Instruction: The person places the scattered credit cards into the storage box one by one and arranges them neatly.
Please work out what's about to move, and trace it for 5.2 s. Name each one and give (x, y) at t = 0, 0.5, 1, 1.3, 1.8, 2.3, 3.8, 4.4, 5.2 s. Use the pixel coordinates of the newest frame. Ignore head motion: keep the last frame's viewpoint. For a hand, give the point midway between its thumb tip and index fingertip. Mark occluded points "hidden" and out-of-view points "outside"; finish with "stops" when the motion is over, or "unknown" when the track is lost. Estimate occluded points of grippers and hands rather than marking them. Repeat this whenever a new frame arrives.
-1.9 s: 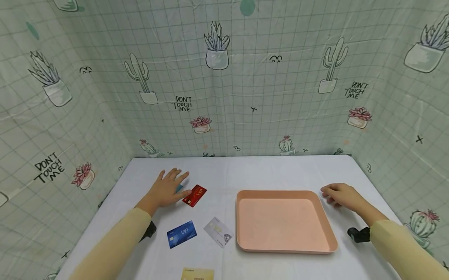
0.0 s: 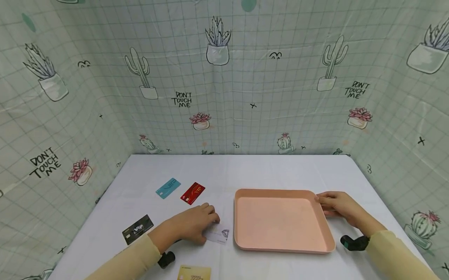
silver-white credit card: (217, 233) (215, 229) (215, 219) (222, 210) (237, 213) (247, 219) (252, 231) stops
left hand: (214, 229) (213, 227) (213, 216) (218, 211) (231, 214) (241, 221) (246, 231) stops

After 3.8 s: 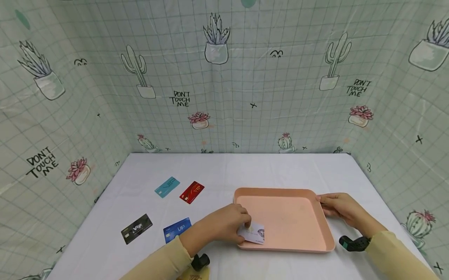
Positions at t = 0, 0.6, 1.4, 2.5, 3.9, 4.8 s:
left hand: (246, 232) (245, 234) (248, 234) (249, 236) (250, 236) (232, 236)

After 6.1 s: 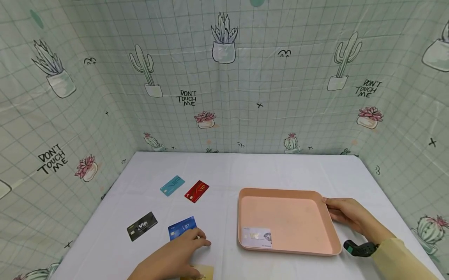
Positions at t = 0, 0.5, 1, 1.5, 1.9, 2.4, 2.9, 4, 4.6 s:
gold credit card: (200, 274) (200, 274) (199, 274) (202, 272) (202, 273) (204, 272) (204, 268) (222, 238) (231, 230)
left hand: (212, 260) (208, 268) (206, 268) (208, 269) (207, 274) (207, 273) (210, 270) (222, 237) (230, 229)

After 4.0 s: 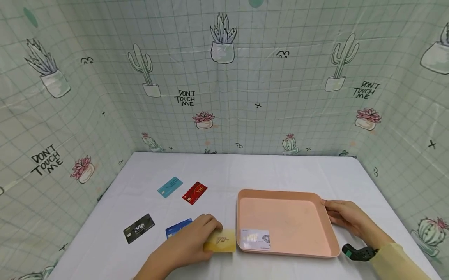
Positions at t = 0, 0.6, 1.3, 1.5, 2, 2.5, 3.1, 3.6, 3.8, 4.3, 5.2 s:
gold credit card: (220, 240) (229, 232) (238, 226) (242, 226) (245, 224) (249, 223) (252, 223) stops
left hand: (220, 239) (228, 231) (237, 227) (240, 228) (244, 225) (246, 225) (249, 225) stops

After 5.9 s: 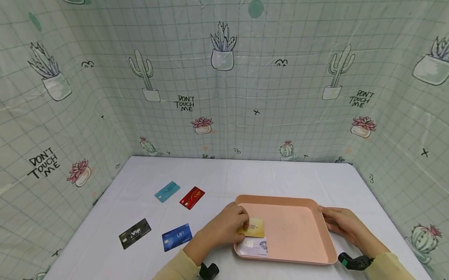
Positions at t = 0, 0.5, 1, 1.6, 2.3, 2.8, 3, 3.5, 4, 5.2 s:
left hand: (245, 232) (246, 233) (246, 234) (246, 234) (246, 231) (243, 232) (241, 232) (227, 230) (209, 227) (185, 232)

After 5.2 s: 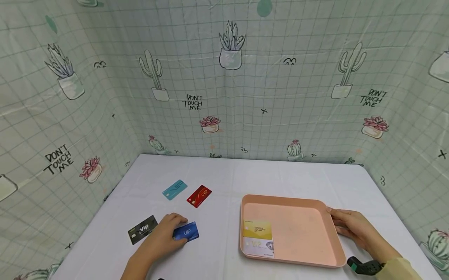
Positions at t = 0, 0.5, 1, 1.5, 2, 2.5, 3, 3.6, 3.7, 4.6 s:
dark blue VIP card: (184, 233) (185, 233) (186, 235) (187, 235) (188, 231) (194, 223) (204, 216) (214, 211) (216, 211) (227, 212)
left hand: (191, 230) (190, 235) (190, 235) (191, 235) (193, 233) (198, 224) (207, 216) (216, 211) (218, 212) (228, 213)

